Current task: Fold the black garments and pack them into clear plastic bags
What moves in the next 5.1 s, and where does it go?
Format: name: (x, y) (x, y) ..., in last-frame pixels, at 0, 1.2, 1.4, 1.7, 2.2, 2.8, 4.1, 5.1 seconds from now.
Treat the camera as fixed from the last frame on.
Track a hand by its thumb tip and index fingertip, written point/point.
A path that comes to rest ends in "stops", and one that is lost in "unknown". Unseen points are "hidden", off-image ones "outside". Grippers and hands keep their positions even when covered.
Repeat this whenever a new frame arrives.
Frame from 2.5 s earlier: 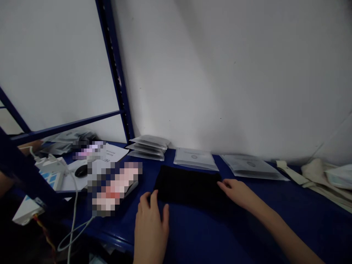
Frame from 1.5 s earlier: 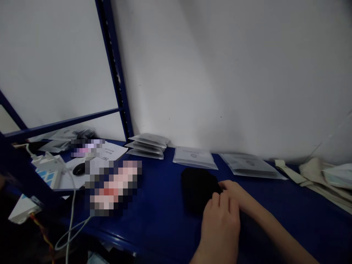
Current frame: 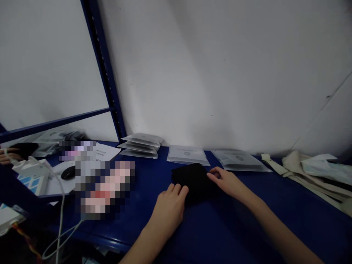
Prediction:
black garment: (194, 182) (197, 171) (199, 171) (197, 171) (195, 170) (195, 170) hidden hidden
clear plastic bag: (188, 155) (192, 150) (194, 150) (192, 151) stops
left hand: (179, 201)/(187, 191) (180, 164)/(183, 158) (184, 160)/(186, 162) (186, 163)/(185, 161) (181, 164)/(182, 158) (179, 164)/(181, 163) (179, 166)/(183, 159) (172, 162)/(174, 159)
right hand: (209, 174)/(209, 174) (207, 163)/(208, 161) (210, 163)/(211, 161) (205, 164)/(208, 157) (202, 166)/(195, 159) (204, 160)/(204, 158) (185, 154)/(181, 148) (188, 167)/(191, 160)

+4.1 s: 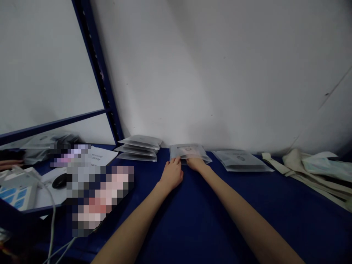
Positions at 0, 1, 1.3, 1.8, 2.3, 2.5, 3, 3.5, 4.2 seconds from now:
black garment: hidden hidden hidden (190, 163) (196, 163) (196, 164) (198, 163) hidden hidden
left hand: (180, 170)/(183, 161) (172, 165)/(174, 161) (170, 161)/(174, 160) (171, 164)/(171, 160) (176, 162)/(175, 168) (179, 163)/(176, 169) (181, 164)/(178, 169) (174, 159)/(170, 163) (171, 160)/(166, 162)
right hand: (185, 156)/(181, 150) (189, 170)/(191, 162) (187, 171)/(189, 164) (190, 168)/(194, 165) (180, 169)/(179, 173) (179, 166)/(176, 175) (180, 165)/(182, 168) (189, 159)/(191, 162) (201, 155)/(205, 158)

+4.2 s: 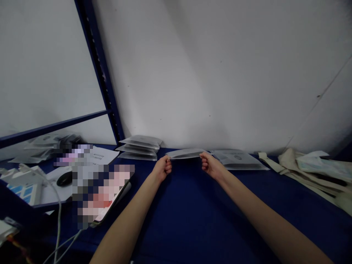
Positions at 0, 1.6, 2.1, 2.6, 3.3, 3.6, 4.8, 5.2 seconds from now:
clear plastic bag: (186, 153) (187, 145) (142, 130) (142, 136) stops
clear plastic bag: (239, 160) (239, 160) (239, 160) (239, 160) (232, 159) (201, 156) (195, 155) (196, 154)
left hand: (170, 158)/(166, 161) (165, 152)/(174, 158) unknown
right hand: (199, 154)/(203, 157) (201, 145)/(202, 145) (156, 133)/(153, 133) unknown

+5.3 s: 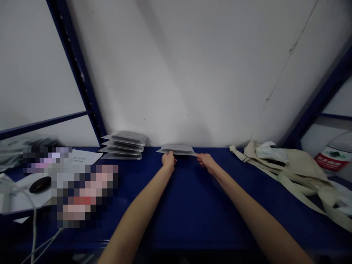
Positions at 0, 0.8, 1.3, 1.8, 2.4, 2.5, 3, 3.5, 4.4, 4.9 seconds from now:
black garment: hidden (173, 155) (168, 154) (169, 157) (182, 193) (182, 193) (179, 191) (173, 186) (175, 185) (174, 188)
left hand: (172, 153)/(173, 154) (163, 164)/(163, 155) (164, 165)/(164, 153) (158, 161)/(160, 152) (160, 164)/(162, 161) (162, 164)/(164, 163) (172, 176)/(179, 164) (152, 158)/(154, 157) (151, 161)/(153, 164) (154, 169)/(152, 163)
right hand: (193, 154)/(197, 157) (187, 158)/(185, 160) (170, 165)/(170, 159) (180, 159)/(173, 158) (198, 174)/(195, 179) (197, 180)/(196, 183) (183, 178)/(186, 184) (184, 187)/(182, 183) (209, 156)/(208, 157) (200, 164)/(195, 161)

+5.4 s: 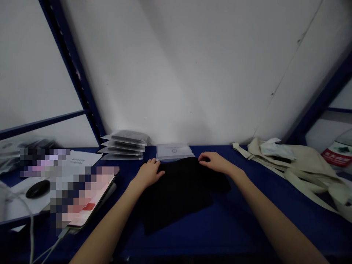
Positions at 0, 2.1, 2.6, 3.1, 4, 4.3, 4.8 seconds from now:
black garment: (179, 189) (189, 227) (189, 229) (188, 230) (187, 216) (189, 222) (178, 187)
right hand: (201, 162)/(199, 162) (249, 251)/(229, 254) (253, 251)/(237, 244) (233, 237)/(223, 222) (233, 252)/(214, 231) (246, 249)/(224, 247) (208, 168)/(210, 173)

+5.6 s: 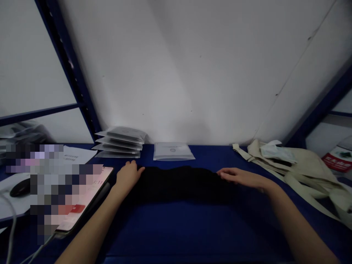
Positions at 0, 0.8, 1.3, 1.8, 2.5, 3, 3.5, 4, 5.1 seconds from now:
black garment: (179, 185) (177, 183) (154, 184) (156, 184) (164, 180) (175, 182) (169, 178) (176, 191) (181, 171)
left hand: (142, 167)/(136, 168) (143, 167)/(137, 174) (144, 169)/(134, 169) (142, 176)/(138, 179) (160, 167)/(159, 151) (182, 189)/(181, 167) (176, 201)/(188, 205) (168, 181)/(174, 185) (168, 173)/(165, 156)
right hand: (219, 174)/(216, 177) (210, 152)/(208, 158) (158, 180)/(162, 185) (164, 193)/(162, 184) (171, 194)/(162, 186) (189, 170)/(183, 167) (184, 176)/(172, 176) (184, 177)/(197, 187) (189, 163)/(190, 158)

